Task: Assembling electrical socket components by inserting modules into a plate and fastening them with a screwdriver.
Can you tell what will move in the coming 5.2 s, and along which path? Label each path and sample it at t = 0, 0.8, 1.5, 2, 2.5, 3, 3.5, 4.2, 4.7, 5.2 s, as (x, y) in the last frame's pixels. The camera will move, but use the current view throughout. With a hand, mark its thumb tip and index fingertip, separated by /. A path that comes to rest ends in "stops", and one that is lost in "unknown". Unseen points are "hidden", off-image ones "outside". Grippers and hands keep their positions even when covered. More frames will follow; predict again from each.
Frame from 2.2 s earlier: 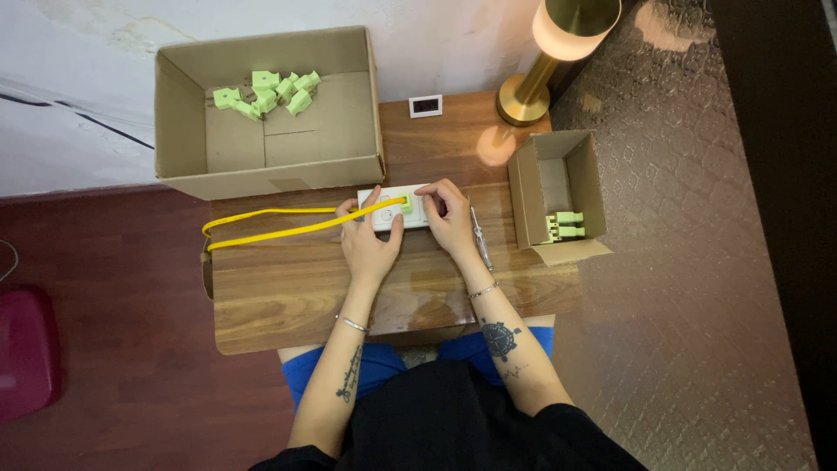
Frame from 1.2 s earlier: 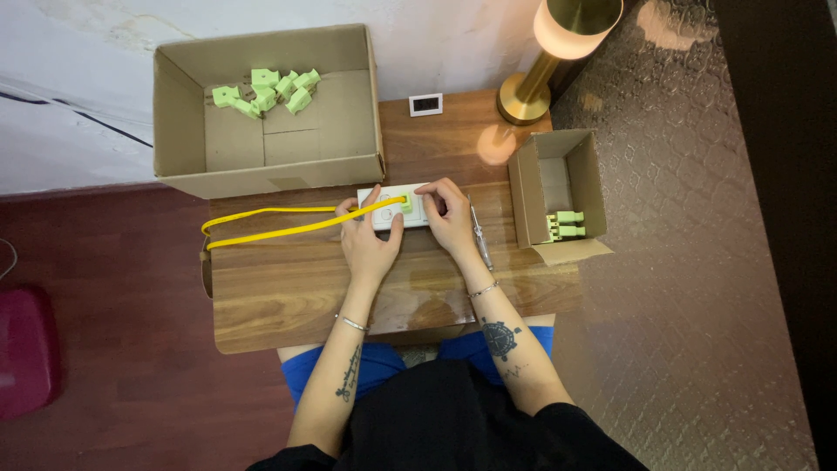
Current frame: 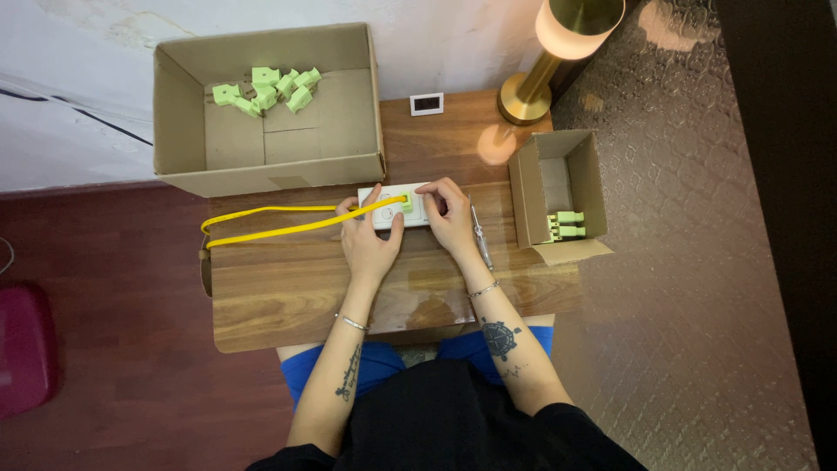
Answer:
left hand: (401, 215)/(379, 186) (402, 215)/(379, 186) (402, 215)/(379, 186) (402, 215)/(379, 186) (401, 215)/(378, 186) (402, 215)/(380, 185) (402, 215)/(388, 195) stops

